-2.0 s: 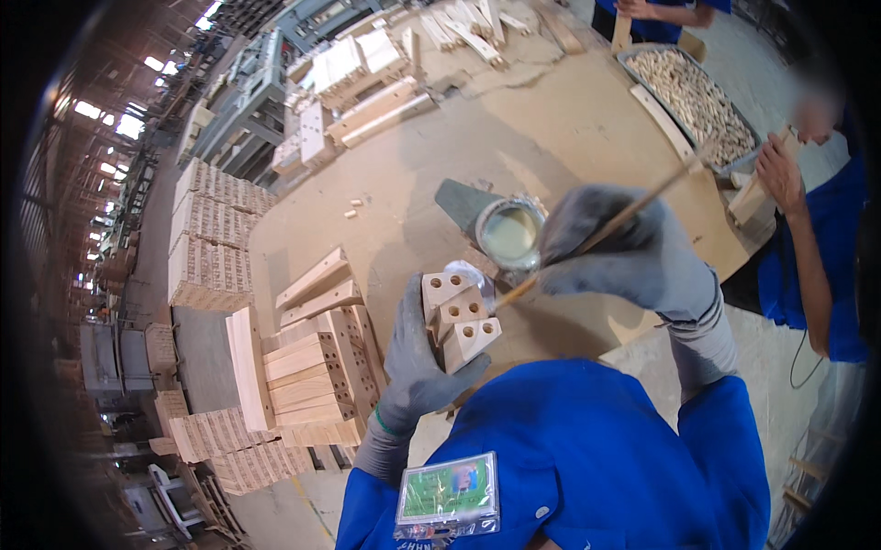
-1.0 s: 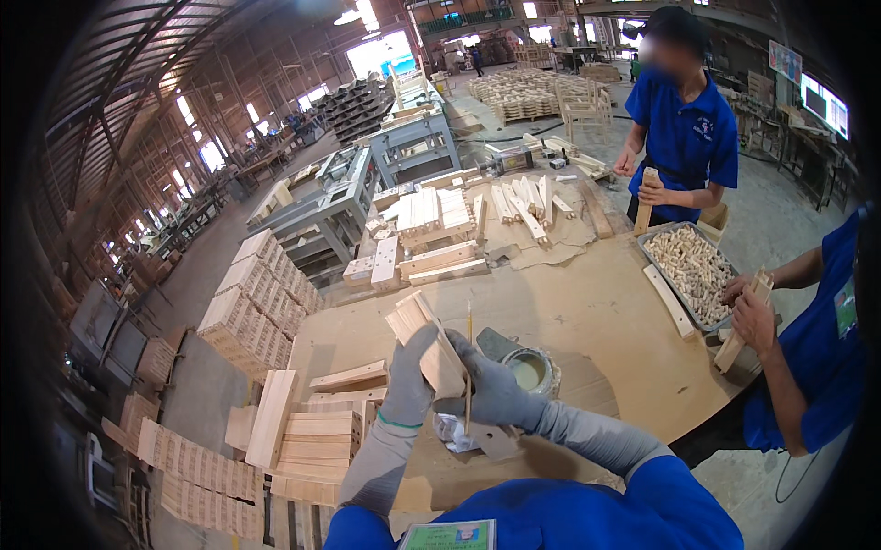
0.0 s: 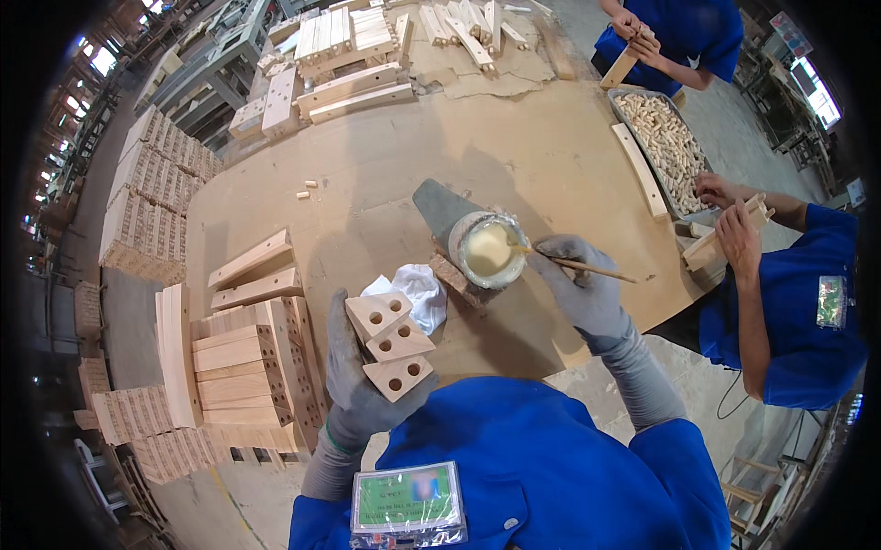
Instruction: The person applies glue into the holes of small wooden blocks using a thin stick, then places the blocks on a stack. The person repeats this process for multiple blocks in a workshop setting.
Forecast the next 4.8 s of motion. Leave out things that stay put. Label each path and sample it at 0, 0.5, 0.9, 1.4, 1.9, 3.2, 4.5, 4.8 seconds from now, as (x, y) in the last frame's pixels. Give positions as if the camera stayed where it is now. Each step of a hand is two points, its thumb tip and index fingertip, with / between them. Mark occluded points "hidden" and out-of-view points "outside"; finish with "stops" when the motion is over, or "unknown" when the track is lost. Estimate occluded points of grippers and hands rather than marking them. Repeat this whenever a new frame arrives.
thin wooden glue stick: (578, 265) (559, 330) (554, 330) (580, 244) (562, 237) (576, 237) (539, 226) (540, 228)
bundle of three drilled wooden blocks: (390, 345) (389, 349) (399, 350) (433, 356) (435, 359) (420, 351) (432, 346) (428, 345)
left hand: (422, 379)/(342, 309) (425, 388)/(345, 312) (432, 386)/(353, 305) (449, 392)/(393, 295) (456, 394)/(398, 304) (432, 389)/(384, 294) (442, 379)/(397, 285) (438, 379)/(388, 290)
right hand: (534, 265)/(543, 252) (529, 319)/(535, 310) (520, 318)/(530, 307) (526, 268)/(531, 259) (500, 289)/(503, 276) (537, 258)/(534, 246) (486, 291)/(498, 280) (486, 284)/(492, 273)

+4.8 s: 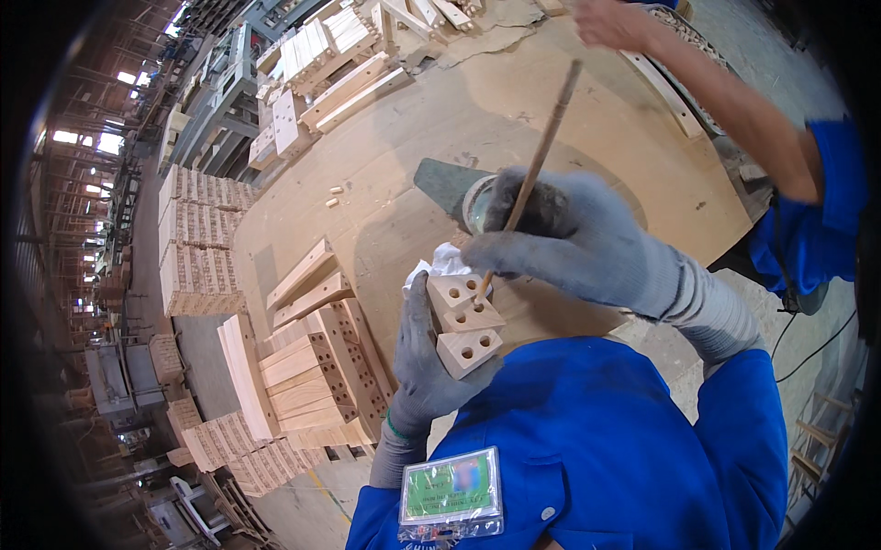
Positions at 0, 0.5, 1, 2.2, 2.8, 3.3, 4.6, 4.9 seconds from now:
thin wooden glue stick: (530, 183) (520, 192) (529, 181) (595, 194) (597, 283) (561, 250) (533, 250) hidden
bundle of three drilled wooden blocks: (465, 324) (470, 323) (469, 322) (464, 317) (460, 318) (467, 317) (392, 254) (555, 149)
left hand: (484, 356)/(413, 277) (498, 357)/(421, 276) (498, 356)/(422, 279) (489, 350)/(416, 276) (482, 349)/(405, 279) (490, 350)/(411, 274) (417, 264)/(355, 192) (496, 29)/(500, 24)
right hand: (483, 259)/(490, 245) (467, 271)/(481, 255) (472, 257)/(482, 239) (556, 242)/(555, 217) (562, 282)/(567, 268) (558, 233)/(563, 225) (493, 321)/(473, 162) (563, 194)/(538, 113)

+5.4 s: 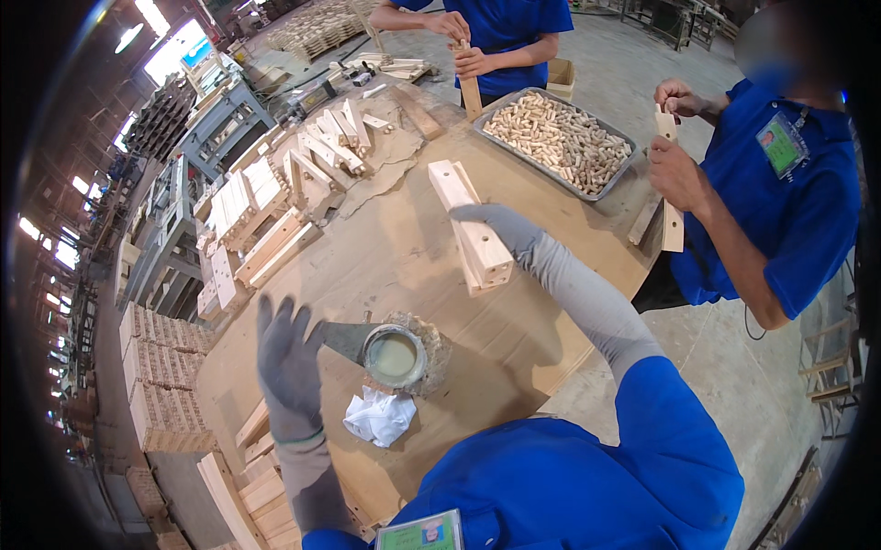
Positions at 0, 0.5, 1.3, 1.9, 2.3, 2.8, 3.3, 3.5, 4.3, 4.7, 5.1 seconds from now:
thin wooden glue stick: hidden hidden (480, 283) (414, 403) (447, 393) (502, 314) (549, 343) (509, 323) (496, 384) (491, 396) (501, 426)
bundle of three drilled wooden blocks: (469, 227) (513, 183) (503, 209) stops
bundle of three drilled wooden blocks: (229, 502) (229, 502) (208, 456) (204, 492) (370, 448) (408, 427) (419, 428) (417, 429) (444, 443) (443, 441) (448, 435)
left hand: (271, 327)/(271, 295) (309, 432)/(300, 415) (250, 461)/(213, 456) (250, 488)/(196, 443) (423, 435)/(340, 426) (430, 435)/(363, 409) (436, 451)/(388, 417) (433, 450)/(387, 419) (474, 453)/(431, 412) (483, 443)/(425, 399) (488, 434)/(431, 399)
right hand: (456, 214)/(456, 225) (518, 200)/(517, 180) (452, 278)/(443, 236) (372, 388)/(351, 337) (427, 391)/(398, 351) (500, 303)/(481, 298) (520, 324)/(512, 310) (498, 340)/(496, 317) (474, 420)/(465, 385) (467, 419)/(455, 392) (481, 427)/(466, 391)

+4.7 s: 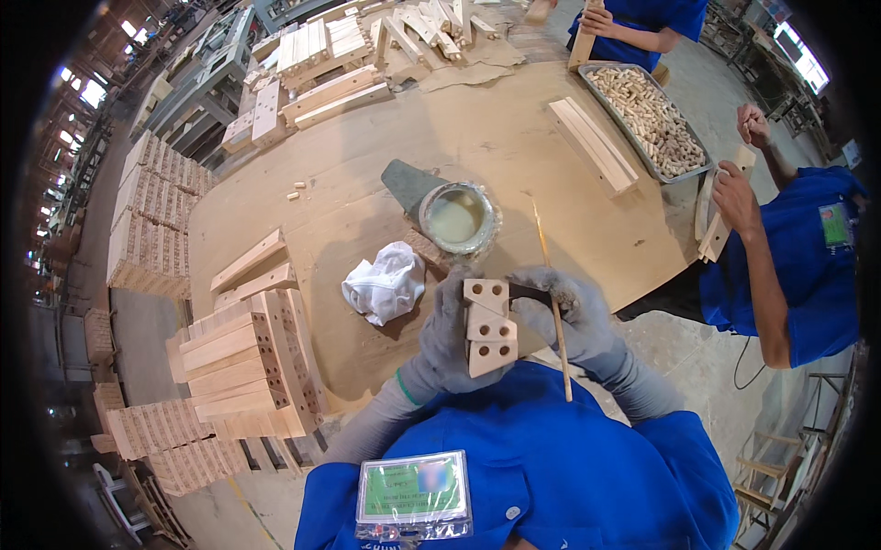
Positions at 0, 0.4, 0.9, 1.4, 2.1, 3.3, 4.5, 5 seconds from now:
thin wooden glue stick: (553, 296) (545, 335) (560, 222) (531, 301) (532, 289) (537, 289) (484, 168) (513, 166)
bundle of three drilled wooden blocks: (489, 327) (491, 324) (333, 351) (355, 334) (406, 327) (401, 326) (426, 331) (418, 331)
left hand: (505, 353)/(475, 278) (512, 345)/(478, 281) (388, 378)/(363, 342) (389, 365)/(338, 300) (431, 361)/(379, 279) (428, 363)/(376, 282) (448, 370)/(409, 281) (440, 367)/(396, 279)
right hand: (520, 312)/(514, 279) (524, 329)/(521, 284) (525, 223)/(529, 219) (504, 288)/(505, 275) (499, 286)/(510, 274) (506, 289)/(507, 277) (436, 228)/(450, 225) (467, 211)/(471, 209)

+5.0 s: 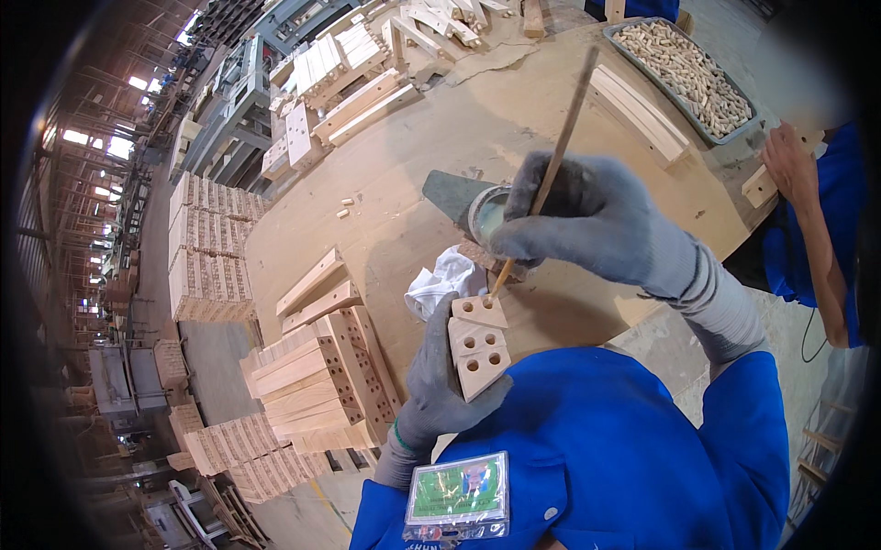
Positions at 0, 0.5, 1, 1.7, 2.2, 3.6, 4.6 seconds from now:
thin wooden glue stick: (546, 176) (525, 180) (510, 214) (561, 176) (579, 294) (517, 172) (522, 184)
bundle of three drilled wooden blocks: (479, 345) (477, 343) (480, 342) (467, 323) (443, 320) (471, 316) (470, 317)
left hand: (504, 377)/(450, 297) (500, 377)/(451, 296) (504, 370)/(456, 296) (495, 357)/(441, 280) (473, 351)/(428, 283) (492, 350)/(437, 270) (492, 348)/(436, 276)
right hand: (504, 237)/(510, 228) (489, 248)/(507, 242) (481, 287)/(485, 265) (511, 237)/(503, 217) (539, 290)/(535, 265) (478, 239)/(489, 226) (480, 255)/(491, 236)

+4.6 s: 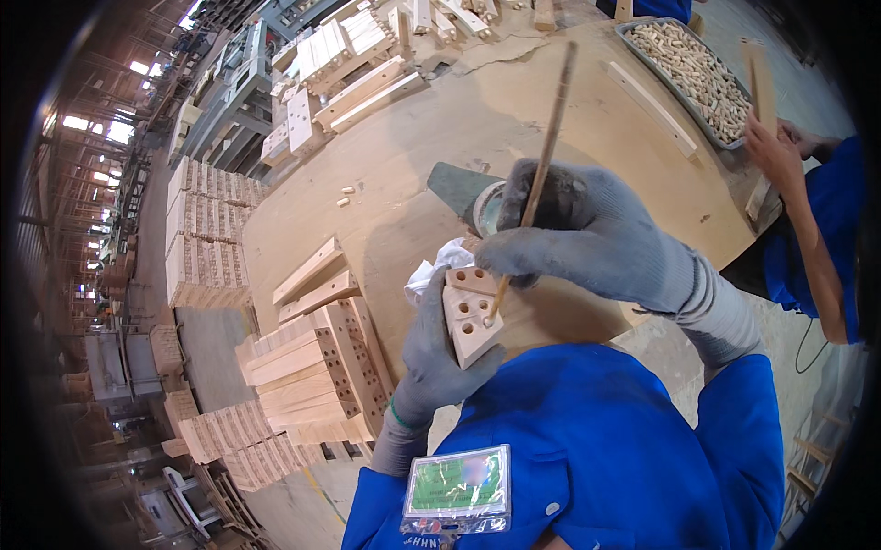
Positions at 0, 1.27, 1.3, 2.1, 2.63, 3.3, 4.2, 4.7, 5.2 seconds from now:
thin wooden glue stick: (537, 184) (601, 208) (605, 215) (540, 207) (573, 209) (608, 211) (601, 297) (584, 294) (551, 220)
bundle of three drilled wooden blocks: (472, 315) (432, 340) (424, 339) (418, 281) (441, 207) (372, 330) (432, 330) (448, 330) (474, 331)
left hand: (494, 346)/(439, 271) (466, 352)/(394, 300) (462, 353)/(388, 302) (483, 312)/(466, 272) (406, 250)/(345, 192) (440, 346)/(377, 304) (478, 361)/(401, 297) (485, 365)/(408, 290) (501, 374)/(435, 280)
right hand: (491, 257)/(502, 236) (562, 216)/(576, 211) (564, 218)/(580, 214) (505, 200)/(467, 174) (441, 178)/(413, 143) (599, 234)/(590, 215) (574, 289)/(578, 282) (550, 290)/(563, 278) (511, 252)/(518, 239)

